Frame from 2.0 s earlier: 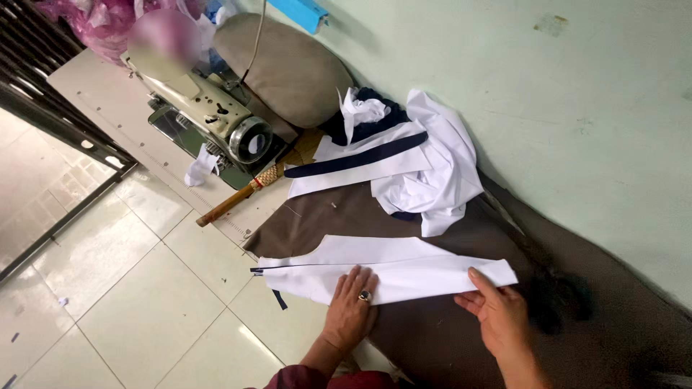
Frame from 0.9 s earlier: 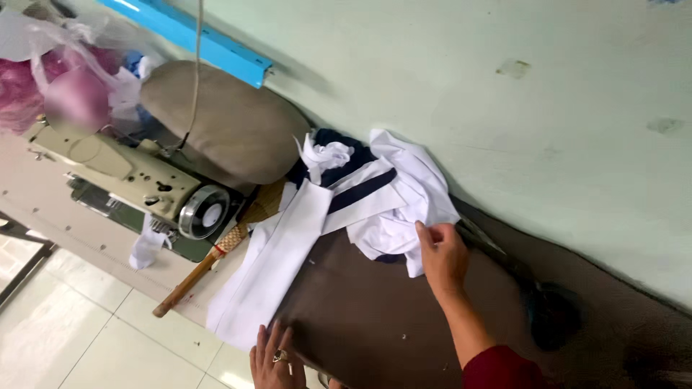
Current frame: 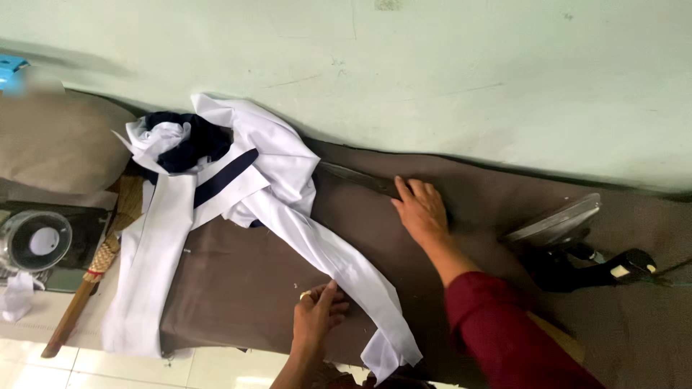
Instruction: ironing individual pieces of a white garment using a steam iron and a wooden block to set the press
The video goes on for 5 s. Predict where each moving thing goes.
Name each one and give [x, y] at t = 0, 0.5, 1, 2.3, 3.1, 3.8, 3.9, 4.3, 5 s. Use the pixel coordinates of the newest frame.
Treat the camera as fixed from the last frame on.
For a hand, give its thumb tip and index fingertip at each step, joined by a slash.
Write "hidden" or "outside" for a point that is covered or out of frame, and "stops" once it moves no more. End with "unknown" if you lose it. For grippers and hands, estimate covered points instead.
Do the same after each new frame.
white shirt front panel: [341, 265] [346, 261] [353, 266] [362, 241] [359, 267] [345, 265] stops
steam iron: [573, 251] [573, 251] [573, 251] [573, 251] [573, 251] [500, 324] [420, 345] [327, 320] [275, 310]
wooden block: [554, 337] [554, 337] [509, 314] hidden [401, 199] stops
large blue-handled scissors: [384, 188] [434, 180] [450, 196] stops
left hand: [332, 282]/[338, 289] [353, 269]/[338, 283] [338, 263]/[360, 247] [247, 277]/[260, 271] [351, 341]/[339, 298] [352, 341]/[328, 303] [339, 338]/[322, 305] [259, 321]/[236, 297] [235, 328]/[211, 299]
right hand: [394, 202]/[398, 178] [436, 204]/[444, 186] [501, 337]/[529, 304] [490, 318]/[480, 310] [482, 355]/[510, 323] [491, 317]/[511, 330] [405, 353]/[423, 352] [280, 332]/[311, 305] [222, 316]/[259, 302]

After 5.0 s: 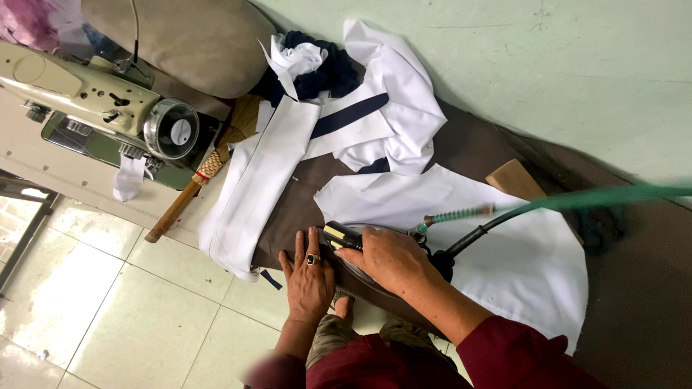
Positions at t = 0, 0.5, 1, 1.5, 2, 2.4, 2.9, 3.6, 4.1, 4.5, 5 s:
steam iron: [376, 257] [369, 249] [368, 246] [369, 248] [387, 252] [367, 247] [388, 251] [417, 262] [417, 262] [417, 262] [453, 281]
left hand: [325, 264]/[313, 230] [322, 269]/[309, 233] [324, 270]/[312, 236] [324, 271]/[313, 237] [329, 264]/[314, 230] [317, 267]/[299, 234] [337, 256]/[318, 228] [351, 256]/[332, 229] stops
right hand: [341, 248]/[370, 245] [329, 245]/[362, 241] [329, 243]/[360, 240] [330, 243]/[360, 243] [351, 246]/[379, 246] [328, 239]/[354, 232] [351, 244]/[378, 240] [385, 246]/[408, 249] [386, 245]/[410, 252] [381, 250]/[409, 252] [414, 272]/[446, 274]

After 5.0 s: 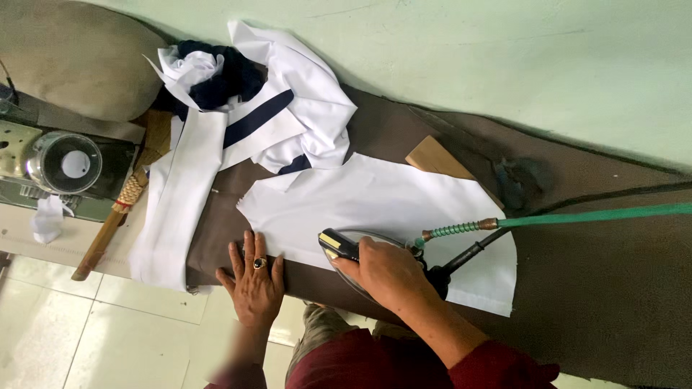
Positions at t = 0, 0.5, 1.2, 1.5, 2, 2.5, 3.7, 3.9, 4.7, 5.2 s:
steam iron: [376, 265] [382, 264] [378, 262] [387, 264] [381, 270] [382, 271] [448, 253] [454, 240] [415, 273] [429, 283]
wooden block: [438, 162] [442, 158] [364, 151] [276, 233] [271, 244] [278, 245] [311, 251] [312, 251] [279, 247] [315, 259]
left hand: [280, 257]/[259, 234] [417, 156]/[434, 152] [338, 175]/[350, 141] [260, 252]/[265, 216] [253, 260]/[268, 223] [263, 264]/[277, 226] [376, 219]/[378, 194] [334, 284]/[343, 228] [307, 273]/[308, 222] [332, 287]/[351, 244]
right hand: [336, 263]/[370, 260] [331, 269]/[372, 272] [338, 264]/[366, 256] [347, 265]/[374, 257] [345, 285]/[382, 276] [344, 267]/[378, 273] [424, 224]/[445, 243] [426, 212]/[447, 228] [370, 287]/[405, 279] [386, 261]/[411, 272]

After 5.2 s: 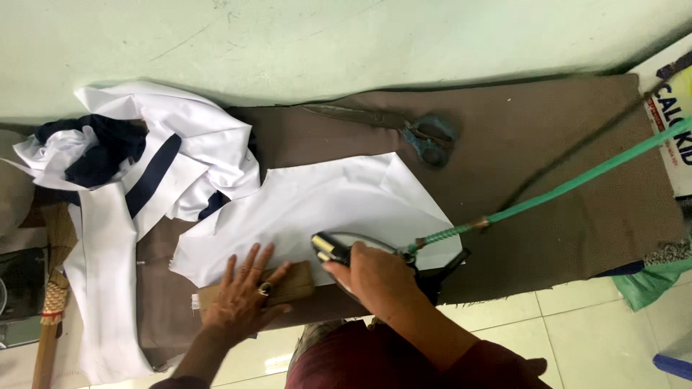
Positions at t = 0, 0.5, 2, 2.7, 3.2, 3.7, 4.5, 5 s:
steam iron: [373, 268] [406, 261] [461, 236] [459, 243] [423, 260] [394, 266] [435, 254] [451, 254]
wooden block: [256, 292] [308, 281] [342, 270] [369, 272] [268, 286] [269, 283] [344, 275] [361, 274]
left hand: [290, 308]/[289, 261] [340, 299]/[343, 255] [378, 290]/[366, 235] [408, 285]/[396, 238] [302, 299]/[294, 247] [302, 299]/[296, 244] [382, 288]/[369, 237] [400, 288]/[386, 238]
right hand: [325, 265]/[356, 264] [377, 249]/[409, 259] [440, 215]/[468, 234] [435, 225]/[462, 240] [386, 291]/[416, 267] [346, 287]/[388, 276] [406, 243]/[436, 251] [424, 237]/[451, 245]

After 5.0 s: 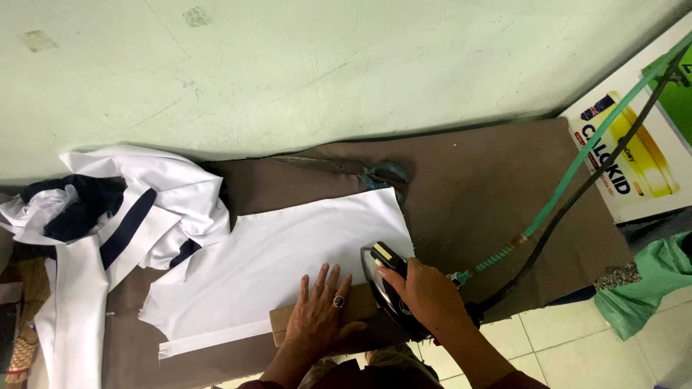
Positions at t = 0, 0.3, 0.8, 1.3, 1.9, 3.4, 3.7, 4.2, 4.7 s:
steam iron: [408, 290] [416, 290] [446, 292] [492, 288] [421, 303] [174, 350] [244, 332] [357, 311] [459, 304]
wooden block: [324, 313] [334, 312] [360, 304] [397, 296] [305, 320] [110, 367] [161, 351] [281, 322] [358, 303]
left hand: [365, 326]/[350, 277] [375, 322]/[358, 275] [400, 317]/[382, 269] [436, 309]/[417, 264] [347, 334]/[332, 281] [154, 339]/[106, 330] [205, 343]/[208, 322] [313, 330]/[313, 293] [374, 306]/[380, 277]
right hand: [381, 274]/[409, 281] [391, 273]/[422, 286] [421, 275]/[450, 282] [465, 267]/[491, 286] [401, 286]/[425, 277] [149, 361]/[194, 333] [226, 314]/[269, 308] [342, 292]/[377, 295] [432, 290]/[465, 293]

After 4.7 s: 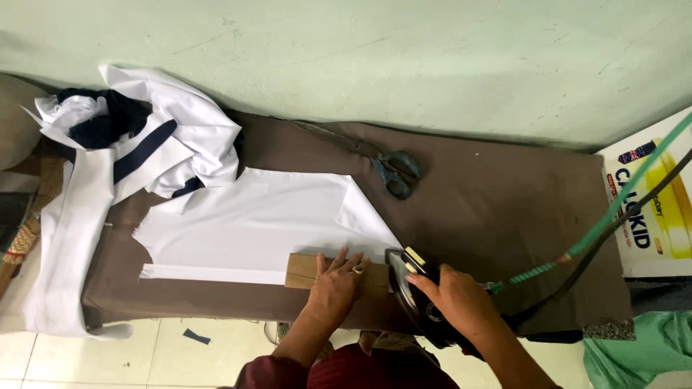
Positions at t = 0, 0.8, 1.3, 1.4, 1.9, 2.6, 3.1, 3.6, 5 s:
white shirt front panel: [265, 227] [265, 227] [272, 235] [270, 235] [259, 229] [278, 183] [299, 225] [289, 232] [289, 232]
steam iron: [432, 297] [493, 229] [486, 231] [486, 231] [486, 231] [486, 231] [486, 231] [473, 229] [180, 289]
wooden block: [337, 276] [372, 278] [135, 270] [110, 262] [104, 254] stops
left hand: [353, 286]/[366, 259] [374, 309]/[400, 277] [159, 264]/[146, 239] [143, 267]/[118, 221] [361, 240]/[362, 224] [175, 199]/[183, 206] [192, 266]/[181, 278] [294, 301]/[277, 266] [189, 300]/[168, 279]
right hand: [412, 282]/[445, 295] [490, 243]/[494, 250] [400, 276]/[404, 278] [393, 279]/[397, 282] [389, 215]/[387, 216] [423, 243]/[412, 228] [395, 309]/[412, 271] [482, 239]/[489, 246] [155, 274]/[199, 273]

